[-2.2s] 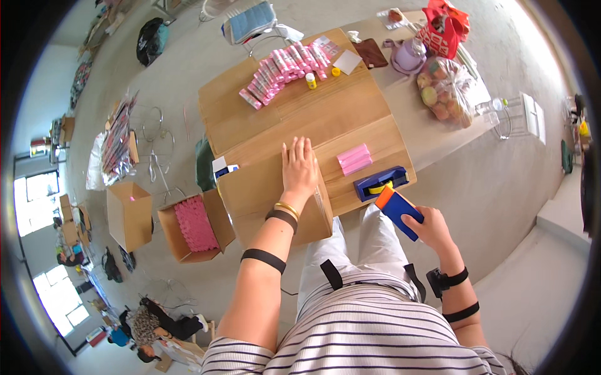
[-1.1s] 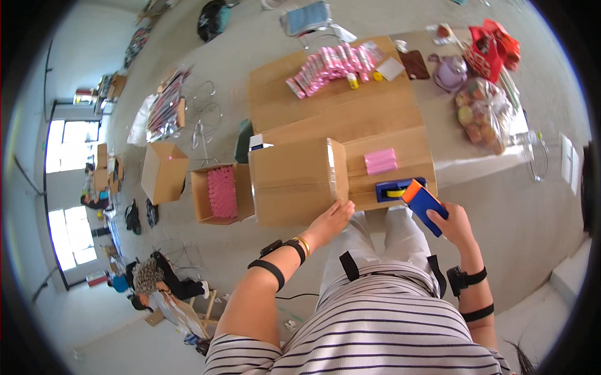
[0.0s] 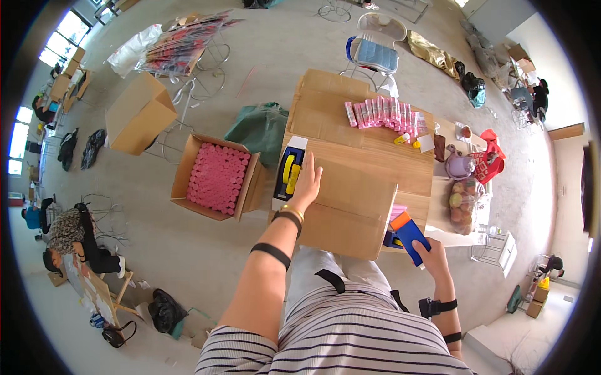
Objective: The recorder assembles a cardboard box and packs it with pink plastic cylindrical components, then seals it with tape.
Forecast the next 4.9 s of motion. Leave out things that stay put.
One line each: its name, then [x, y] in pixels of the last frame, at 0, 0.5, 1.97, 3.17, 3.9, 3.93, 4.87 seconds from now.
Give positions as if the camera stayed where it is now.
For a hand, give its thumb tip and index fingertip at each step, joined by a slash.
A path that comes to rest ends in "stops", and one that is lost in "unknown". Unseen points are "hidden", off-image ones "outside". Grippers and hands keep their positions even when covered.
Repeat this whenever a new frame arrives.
blue and orange handheld tape dispenser: [409, 236] [409, 235] [430, 262] [420, 205] [407, 198] [407, 197] [420, 192]
left hand: [320, 168]/[310, 151] [304, 219]/[294, 200] [356, 258]/[358, 247] [367, 233]/[348, 199] [369, 238]/[348, 207] [369, 238]/[348, 207] [367, 234]/[353, 207]
right hand: [415, 243]/[416, 245] [414, 241]/[415, 243] [437, 268]/[432, 269] [420, 220]/[424, 216] [405, 212]/[408, 207] [405, 212]/[408, 206] [507, 296]/[514, 282]

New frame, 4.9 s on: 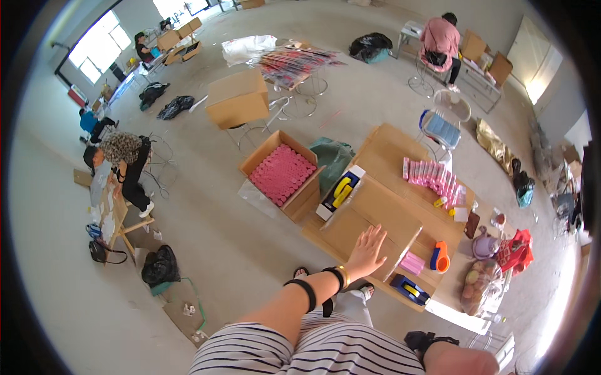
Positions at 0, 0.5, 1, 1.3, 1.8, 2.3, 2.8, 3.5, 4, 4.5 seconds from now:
left hand: [383, 258]/[380, 229] [247, 263]/[234, 252] [233, 249]/[221, 239] [231, 215]/[225, 205] [247, 168]/[247, 162] [248, 173]/[248, 168] [252, 168]/[252, 168] stops
right hand: [498, 339]/[507, 325] outside [283, 152]/[288, 148] [304, 163]/[303, 170] [288, 187]/[284, 194] [287, 175]/[285, 180] [280, 160]/[276, 166] [269, 170]/[268, 174] [311, 188]/[305, 192] [268, 171]/[269, 173]

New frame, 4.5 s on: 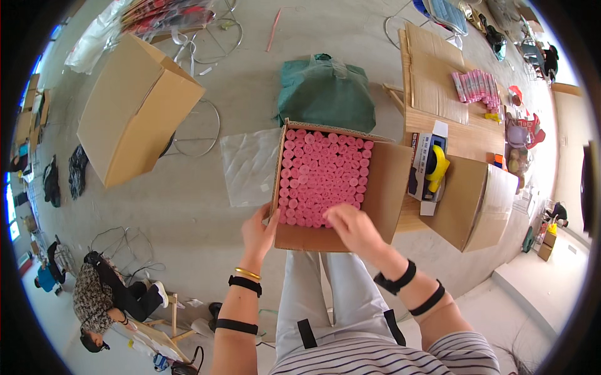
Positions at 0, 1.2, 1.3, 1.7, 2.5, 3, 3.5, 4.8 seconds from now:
cardboard box full of pink cylinders: [325, 182] [327, 181] [326, 180] [331, 183] [321, 186] [342, 181] [350, 176] [321, 180]
left hand: [277, 212]/[271, 206] [286, 218]/[275, 185] [290, 219]/[280, 185] [301, 224]/[290, 189] [301, 214]/[293, 189] [311, 218]/[283, 193] [301, 216]/[277, 190] [260, 206]/[253, 187]
right hand: [333, 215]/[331, 213] [353, 132]/[357, 123] [350, 127]/[354, 124] [344, 139]/[344, 135] [355, 181]/[357, 162] [391, 209]/[399, 199] [375, 220]/[384, 207] [385, 261]/[392, 252]

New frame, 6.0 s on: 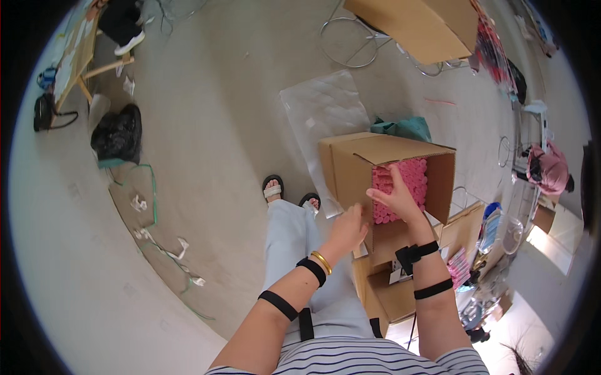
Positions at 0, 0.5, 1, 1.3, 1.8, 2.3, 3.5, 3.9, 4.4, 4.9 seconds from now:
cardboard box full of pink cylinders: [387, 190] [380, 190] [381, 190] [379, 187] [385, 186] [382, 182] [395, 164] [394, 156] [409, 159] [399, 179]
left hand: [365, 224]/[361, 210] [321, 241]/[318, 230] [266, 247]/[262, 240] [267, 252]/[264, 245] [261, 258]/[260, 254] [247, 262]/[247, 259] [260, 148]/[260, 148] [257, 121]/[258, 121] [380, 146]/[377, 137] [357, 178]/[375, 154]
right hand: [368, 193]/[379, 165] [377, 183]/[382, 167] [382, 195]/[389, 179] [387, 189]/[398, 173] [398, 181]/[408, 168] [386, 186]/[391, 181] [341, 215]/[344, 201] [339, 215]/[346, 202] [447, 223]/[429, 221] [424, 212]/[418, 208]

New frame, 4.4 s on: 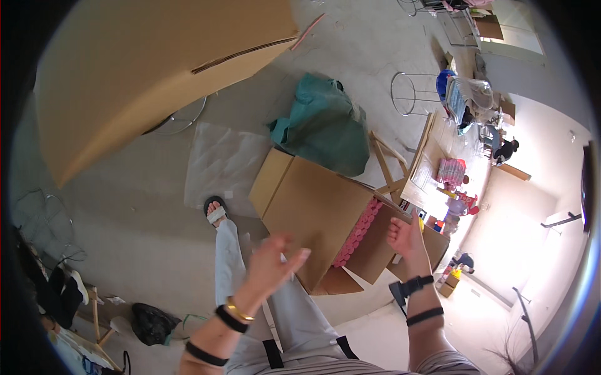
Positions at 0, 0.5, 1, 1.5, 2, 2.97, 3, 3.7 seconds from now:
cardboard box full of pink cylinders: [331, 223] [338, 232] [318, 249] [312, 251] [322, 246] [320, 236] [316, 234] [312, 224]
left hand: [299, 253]/[288, 235] [307, 272]/[301, 242] [267, 308]/[265, 299] [264, 311]/[258, 304] [246, 247]/[241, 245] [264, 224]/[274, 222] [260, 225]/[269, 224] [252, 250]/[245, 248]
right hand: [411, 208]/[392, 220] [382, 213]/[375, 215] [352, 284]/[340, 287] [349, 278]/[338, 279] [378, 256]/[369, 257] [402, 239]/[393, 239] [397, 234]/[388, 235] [379, 187]/[372, 190]

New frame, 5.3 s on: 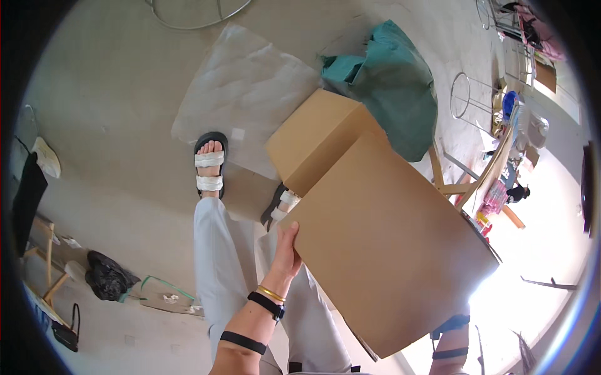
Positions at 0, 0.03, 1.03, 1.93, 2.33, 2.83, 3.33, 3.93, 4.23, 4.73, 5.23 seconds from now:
cardboard box full of pink cylinders: [387, 242] [388, 242] [403, 229] [387, 221] [397, 231] [375, 225] [419, 252] [390, 237] [385, 232] [366, 223] [371, 227]
left hand: [294, 222]/[300, 217] [296, 223]/[299, 217] [326, 251]/[300, 229] [274, 210]/[273, 201] [279, 199]/[299, 194] [278, 189]/[292, 188] [384, 233]/[357, 184] [411, 245]/[421, 206] [384, 231]/[401, 192] [372, 226]/[402, 194] [393, 221]/[415, 210]
right hand: [470, 254]/[460, 243] [471, 253]/[461, 243] [496, 206]/[482, 197] [492, 221]/[480, 211] [491, 245]/[482, 232] [484, 235]/[465, 223] [476, 235]/[450, 236] [418, 260]/[420, 261] [417, 265]/[419, 257] [386, 224]/[381, 223] [391, 228]/[380, 234]

